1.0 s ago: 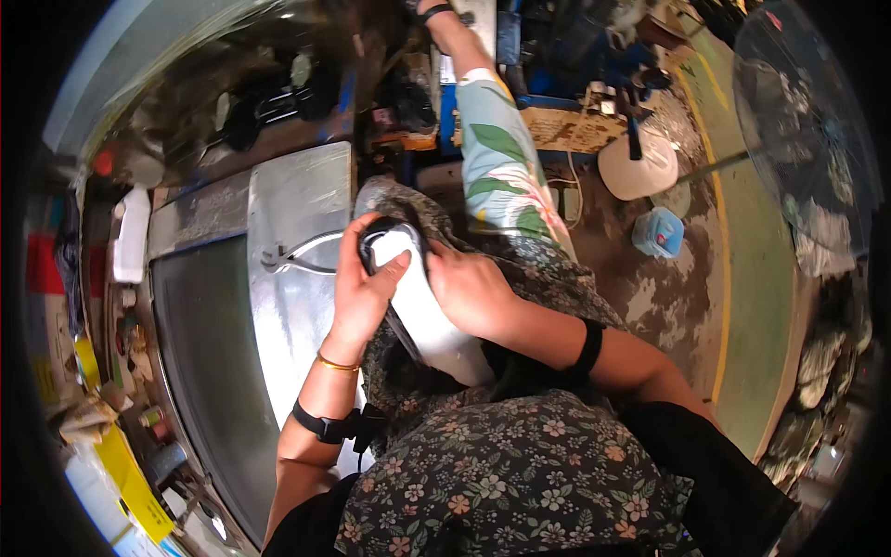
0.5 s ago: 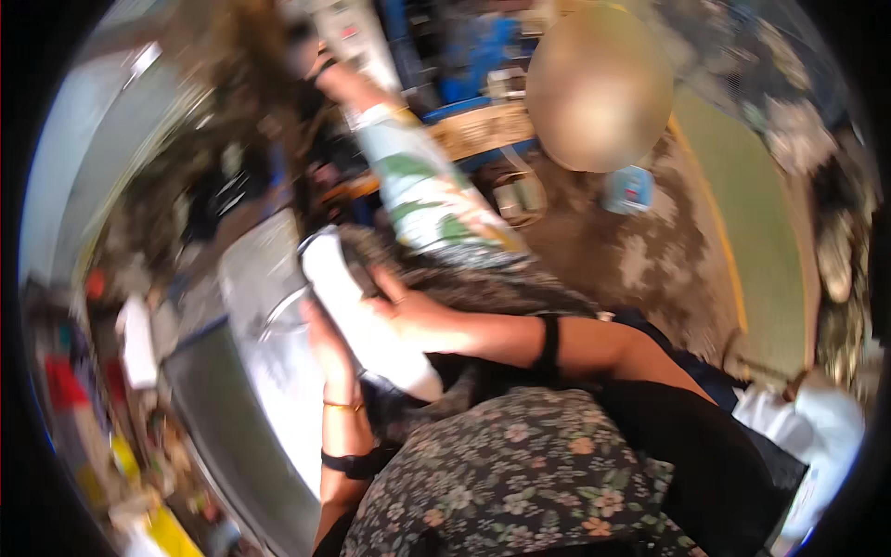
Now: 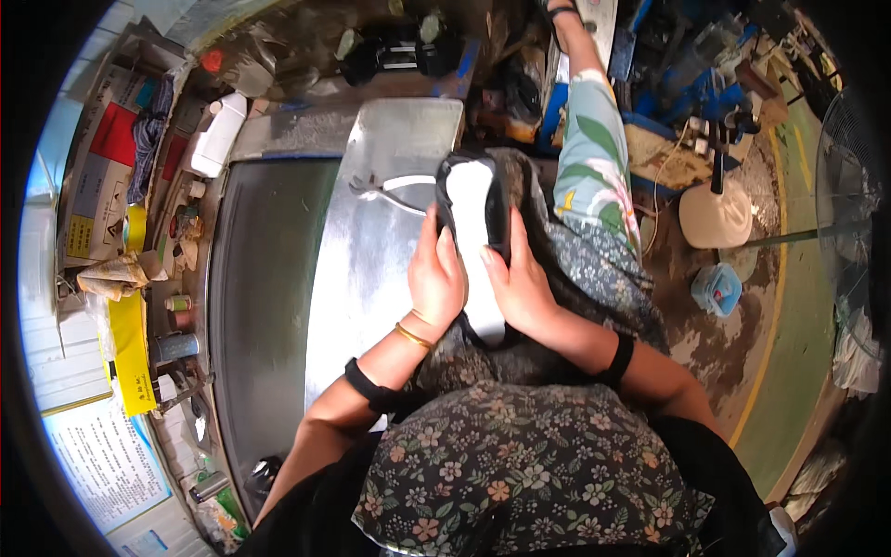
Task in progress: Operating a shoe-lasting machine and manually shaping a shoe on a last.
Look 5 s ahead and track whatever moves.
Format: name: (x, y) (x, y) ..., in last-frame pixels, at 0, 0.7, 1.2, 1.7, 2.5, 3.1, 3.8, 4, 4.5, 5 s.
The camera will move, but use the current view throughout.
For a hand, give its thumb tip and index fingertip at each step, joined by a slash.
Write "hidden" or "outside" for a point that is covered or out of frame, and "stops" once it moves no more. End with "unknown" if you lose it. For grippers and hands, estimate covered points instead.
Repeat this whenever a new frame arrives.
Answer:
black shoe on a last with white insole: (473, 240) (509, 266) (520, 264) (492, 252) (308, 55) hidden hidden hidden hidden hidden
left hand: (445, 239)/(435, 212) (470, 178)/(488, 166) (500, 203)/(499, 165) (461, 194)/(474, 155) (287, 95)/(272, 83) (427, 98)/(422, 81) (554, 201)/(552, 197) (552, 194)/(550, 189) (539, 235)/(543, 230) (519, 238)/(519, 231)
right hand: (486, 261)/(517, 213) (486, 180)/(476, 174) (505, 194)/(491, 164) (493, 235)/(489, 161) (565, 203)/(564, 198) (567, 180)/(572, 165) (588, 193)/(595, 192) (579, 191)/(590, 183) (588, 240)/(591, 239) (607, 251)/(607, 249)

